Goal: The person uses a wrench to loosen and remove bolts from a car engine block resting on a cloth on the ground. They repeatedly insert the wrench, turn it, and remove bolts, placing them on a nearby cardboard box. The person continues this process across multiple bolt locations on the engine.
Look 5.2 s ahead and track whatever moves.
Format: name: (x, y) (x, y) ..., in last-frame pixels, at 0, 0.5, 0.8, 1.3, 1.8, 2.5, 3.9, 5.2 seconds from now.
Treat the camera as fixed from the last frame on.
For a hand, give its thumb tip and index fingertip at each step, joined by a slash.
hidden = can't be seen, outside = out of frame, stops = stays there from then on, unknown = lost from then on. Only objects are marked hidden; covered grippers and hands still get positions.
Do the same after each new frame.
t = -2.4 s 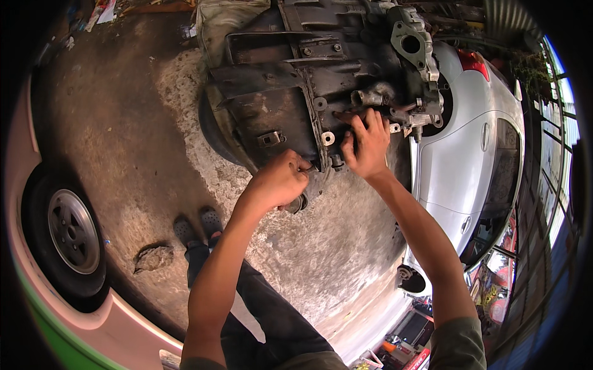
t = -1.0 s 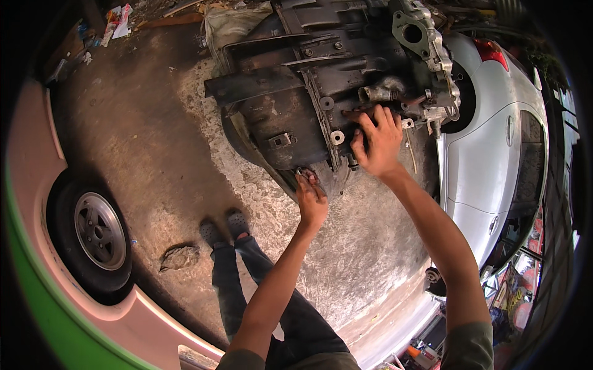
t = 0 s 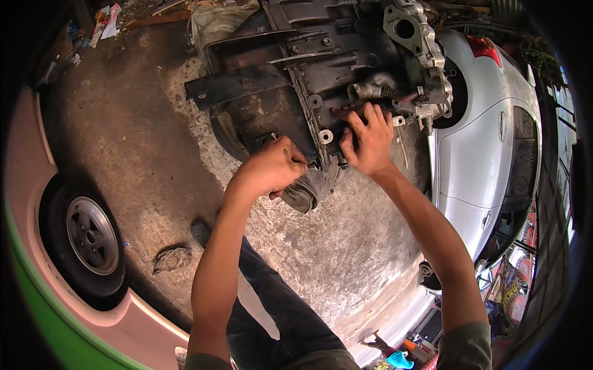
silver combination wrench: (306, 167) (309, 168) (314, 175) (321, 184) (315, 169) (302, 175) (317, 169) (295, 174)
left hand: (306, 168)/(302, 169) (306, 163)/(304, 165) (311, 166)/(305, 170) (323, 185)/(316, 171) (321, 181)/(305, 159) (304, 177)/(305, 169) (323, 186)/(309, 164) (299, 175)/(297, 169)

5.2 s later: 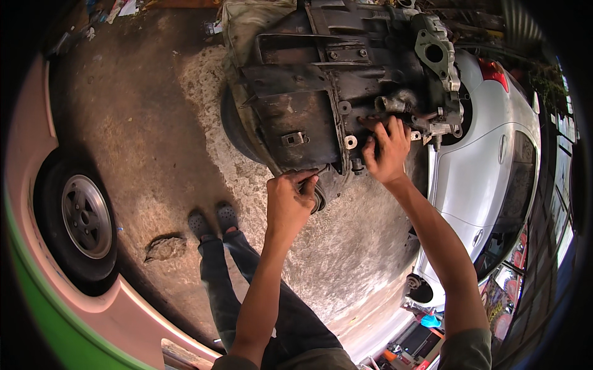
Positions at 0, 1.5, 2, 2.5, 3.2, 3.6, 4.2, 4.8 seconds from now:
silver combination wrench: (312, 175) (321, 158) (326, 188) (323, 174) (304, 185) (328, 133) (313, 131) (315, 130)
left hand: (316, 176)/(314, 170) (332, 153)/(335, 168) (332, 183)/(334, 183) (323, 177)/(321, 171) (317, 179)/(311, 181) (333, 133)/(327, 144) (323, 133)/(320, 144) (322, 132)/(319, 140)

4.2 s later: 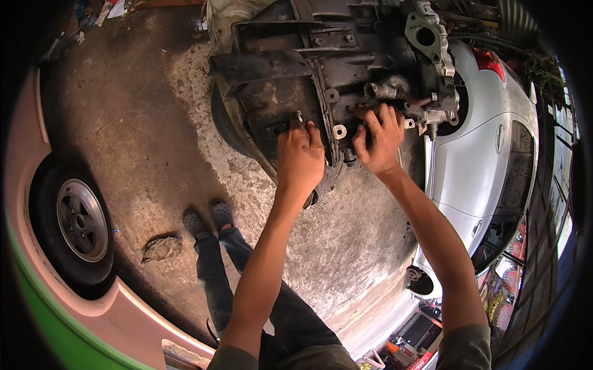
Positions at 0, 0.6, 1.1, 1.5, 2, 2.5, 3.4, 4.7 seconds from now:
silver combination wrench: (301, 122) (303, 121) (316, 163) (329, 184) (324, 193) (316, 169) (301, 174) (317, 196)
left hand: (312, 124)/(308, 135) (310, 123)/(308, 131) (325, 159)/(323, 160) (326, 194)/(326, 196) (328, 177)/(327, 188) (315, 170)/(312, 158) (305, 171)/(301, 175) (316, 196)/(319, 193)
right hand: (360, 130)/(355, 111) (360, 130)/(354, 110) (359, 131)/(353, 111) (359, 133)/(353, 112) (358, 132)/(353, 113) (357, 133)/(355, 115) (346, 132)/(351, 119) (341, 130)/(346, 118)

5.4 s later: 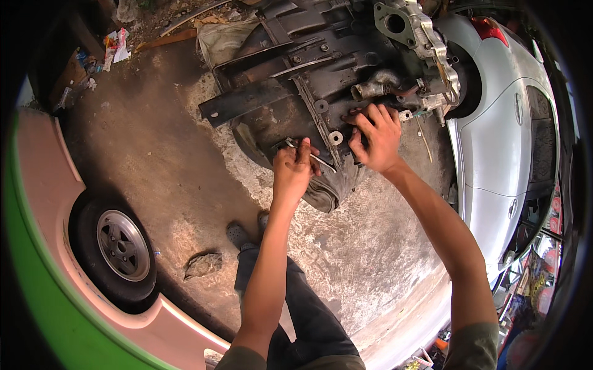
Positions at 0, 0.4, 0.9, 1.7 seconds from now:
silver combination wrench: (312, 155) (317, 152) (337, 191) (327, 178)
left hand: (309, 138)/(318, 158) (318, 136)/(324, 154) (342, 204)/(350, 200) (325, 189)/(324, 171)

